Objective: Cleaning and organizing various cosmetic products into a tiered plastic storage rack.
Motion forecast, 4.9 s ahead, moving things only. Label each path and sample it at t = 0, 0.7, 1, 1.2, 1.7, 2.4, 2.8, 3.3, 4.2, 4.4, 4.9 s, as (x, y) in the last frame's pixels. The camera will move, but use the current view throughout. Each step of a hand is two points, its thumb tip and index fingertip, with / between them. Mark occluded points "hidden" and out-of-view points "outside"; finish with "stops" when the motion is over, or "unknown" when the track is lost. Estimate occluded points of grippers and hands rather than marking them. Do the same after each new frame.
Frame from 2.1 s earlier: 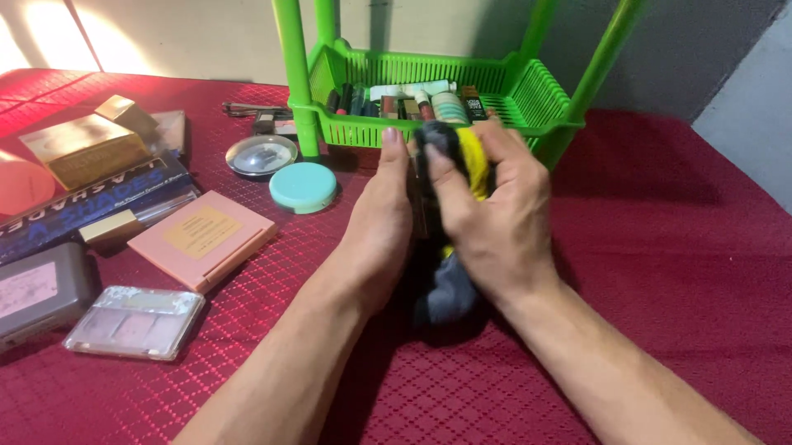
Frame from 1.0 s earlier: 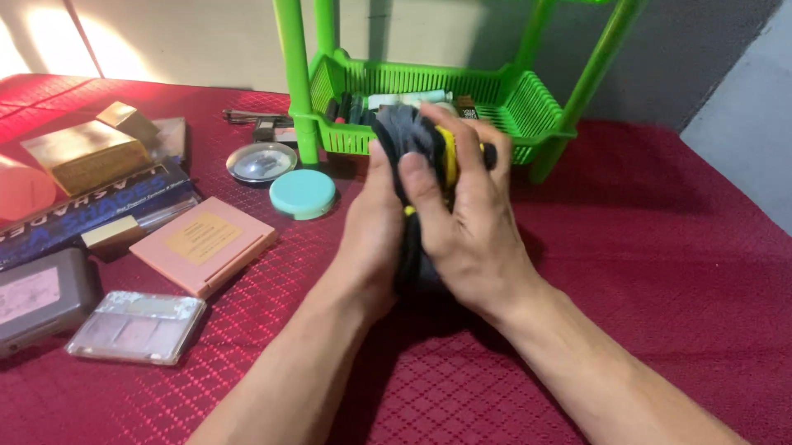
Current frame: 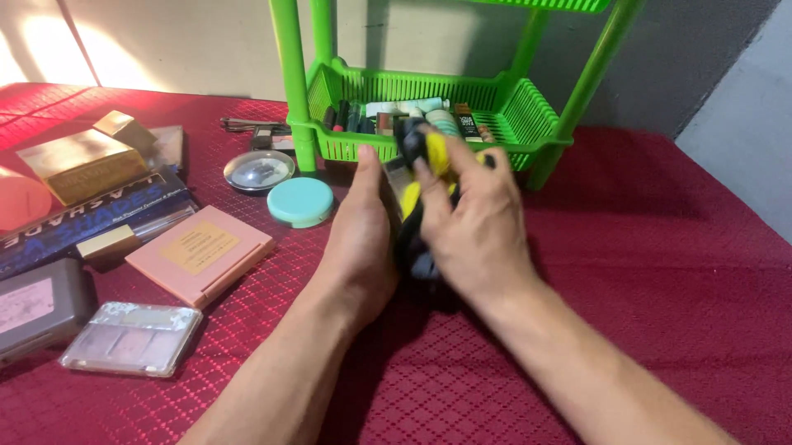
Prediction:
yellow and gray cloth: (418, 198) (433, 191) (410, 216) (428, 228) (417, 189) (475, 181) (454, 165) (430, 182) (424, 195) (444, 184) (428, 196)
small square silver makeup compact: (397, 188) (414, 181) (394, 178) (380, 176) (383, 199) (417, 177) hidden hidden hidden (398, 196) hidden
left hand: (365, 149)/(427, 145) (383, 152)/(446, 155) (351, 147)/(418, 158) (325, 123)/(394, 124) (372, 139)/(430, 147) (364, 143)/(388, 156) (406, 135)/(455, 146) (354, 141)/(415, 143) (363, 147)/(416, 155) (378, 148)/(430, 150) (375, 146)/(424, 152)
right hand: (419, 163)/(423, 136) (441, 155)/(447, 138) (407, 207)/(411, 173) (426, 174)/(425, 168) (401, 220)/(422, 156) (493, 150)/(465, 152) (443, 149)/(446, 133) (417, 174)/(426, 163) (415, 196)/(416, 177) (440, 175)/(447, 157) (418, 195)/(425, 178)

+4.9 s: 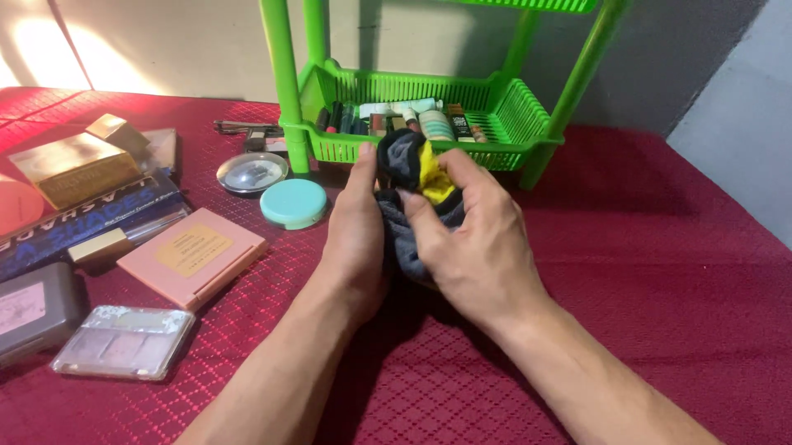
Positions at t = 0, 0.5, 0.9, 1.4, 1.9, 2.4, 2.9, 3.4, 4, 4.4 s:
yellow and gray cloth: (415, 198) (413, 203) (424, 182) (431, 171) (427, 184) (406, 172) (393, 196) (424, 181) (426, 206) (394, 220)
left hand: (362, 148)/(413, 153) (361, 152)/(408, 160) (374, 154)/(424, 154) (378, 148)/(434, 149) (379, 147)/(438, 150) (372, 153)/(425, 156) (354, 163)/(406, 165) (374, 154)/(425, 156) (382, 163)/(433, 163) (354, 153)/(406, 172)
right hand: (404, 197)/(412, 180) (402, 195)/(409, 180) (418, 176)/(430, 160) (423, 159)/(439, 144) (429, 180)/(445, 160) (408, 165)/(431, 128) (391, 197)/(401, 182) (422, 177)/(432, 163) (420, 199)/(434, 183) (402, 224)/(407, 184)

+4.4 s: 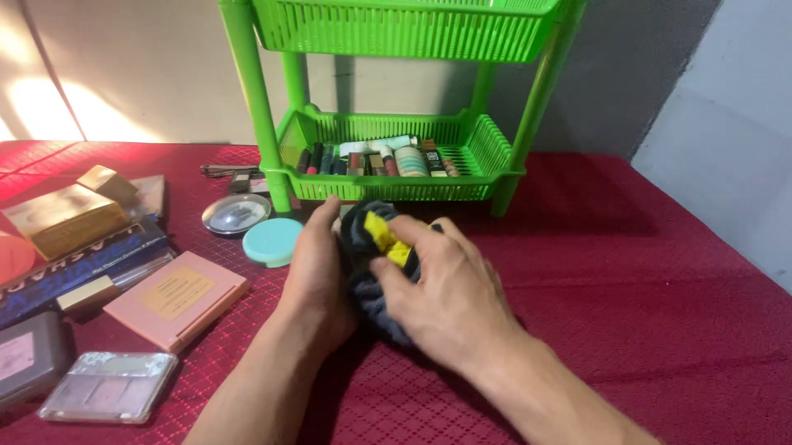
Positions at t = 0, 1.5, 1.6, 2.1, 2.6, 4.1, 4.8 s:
yellow and gray cloth: (375, 260) (463, 272) stops
small square silver makeup compact: hidden (427, 119) (430, 126) (440, 108) (454, 121) (439, 129) (437, 122)
left hand: (337, 198)/(386, 213) (419, 196)/(403, 172) (420, 181)/(415, 150) (416, 177)/(391, 185) (412, 187)/(386, 172) (410, 194)/(385, 169) (354, 253)/(303, 193)
right hand: (379, 265)/(385, 226) (434, 122)/(445, 101) (439, 128)/(449, 109) (447, 112)/(459, 98) (468, 128)/(478, 112) (467, 145)/(476, 132) (384, 192)/(382, 139)

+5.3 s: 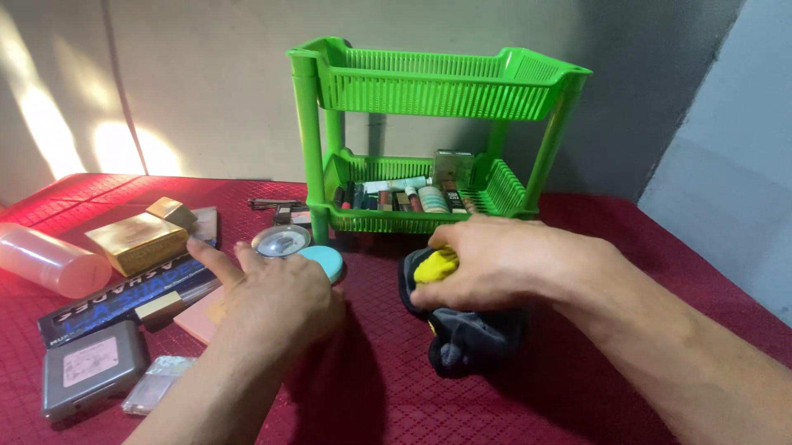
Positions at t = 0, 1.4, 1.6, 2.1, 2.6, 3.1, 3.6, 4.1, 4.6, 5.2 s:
yellow and gray cloth: (460, 311) (415, 178) (424, 192) (432, 194) (436, 204) (426, 232) (440, 212) (410, 239) (413, 258) (422, 252)
round turquoise compact: (321, 263) (390, 167) (390, 188) (406, 182) (410, 198) (416, 202) (421, 205) (402, 228) (385, 248) (397, 246)
left hand: (336, 297)/(295, 286) (375, 162)/(400, 177) (384, 173)/(401, 188) (411, 185)/(397, 171) (426, 224)/(409, 181) (408, 253)/(387, 172) (422, 214)/(402, 183) (378, 239)/(404, 233) (365, 246)/(398, 243) (384, 248)/(418, 253)
right hand: (420, 299)/(445, 257) (396, 196)/(421, 162) (409, 194)/(433, 168) (407, 246)/(413, 198) (434, 231)/(418, 200) (431, 266)/(407, 227) (468, 195)/(430, 189) (402, 263)/(398, 236) (382, 280)/(415, 216) (388, 259)/(424, 219)

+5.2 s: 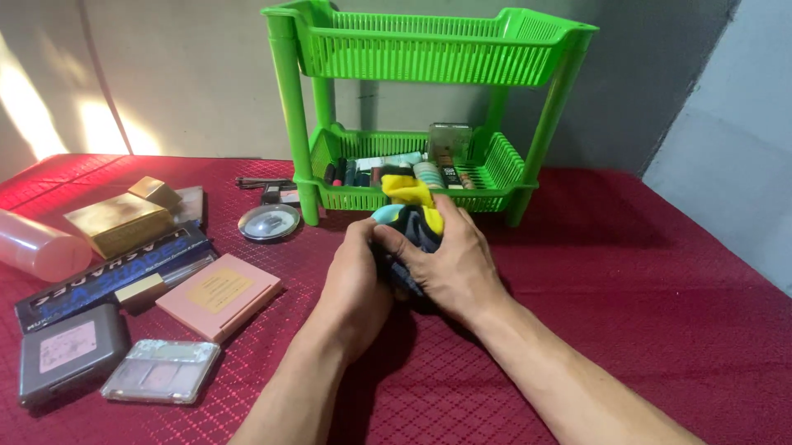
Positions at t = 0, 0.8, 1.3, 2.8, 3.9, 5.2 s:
yellow and gray cloth: (411, 222) (416, 237) (424, 218) (430, 210) (458, 211) (433, 248)
round turquoise compact: (387, 220) (386, 241) (390, 217) hidden hidden hidden
left hand: (374, 222)/(409, 226) (374, 223)/(412, 221) (385, 222)/(382, 191) (370, 200)/(422, 201) (412, 211)/(421, 180) (418, 266)/(393, 185)
right hand: (376, 232)/(415, 190) (397, 224)/(411, 224) (441, 189)/(431, 188) (401, 215)/(425, 194) (456, 191)/(461, 185) (419, 218)/(426, 232)

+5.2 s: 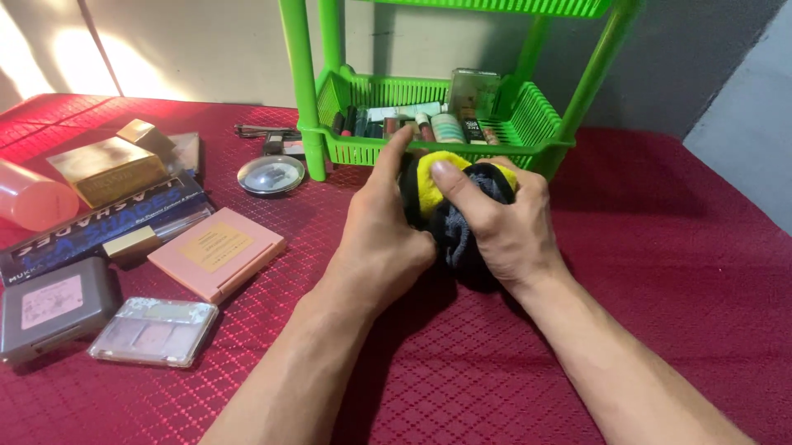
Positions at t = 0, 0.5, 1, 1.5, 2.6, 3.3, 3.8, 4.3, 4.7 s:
yellow and gray cloth: (455, 204) (464, 203) (478, 208) (467, 204) (446, 213) (460, 212) (482, 211) (453, 197) (467, 209)
round turquoise compact: hidden hidden (430, 190) (440, 162) (417, 170) (436, 174) (451, 177) (430, 165) (439, 179)
left hand: (436, 224)/(411, 129) (454, 224)/(423, 116) (438, 197)/(424, 155) (441, 171)/(433, 141) (395, 160)/(436, 169) (424, 165)/(456, 170) (443, 172)/(465, 156) (418, 166)/(445, 159) (431, 174)/(454, 155)
right hand: (442, 167)/(447, 186) (442, 186)/(438, 167) (478, 168)/(479, 150) (477, 154)/(474, 146) (413, 193)/(434, 171) (437, 164)/(443, 160) (489, 147)/(490, 140) (438, 178)/(449, 179) (480, 165)/(496, 166)

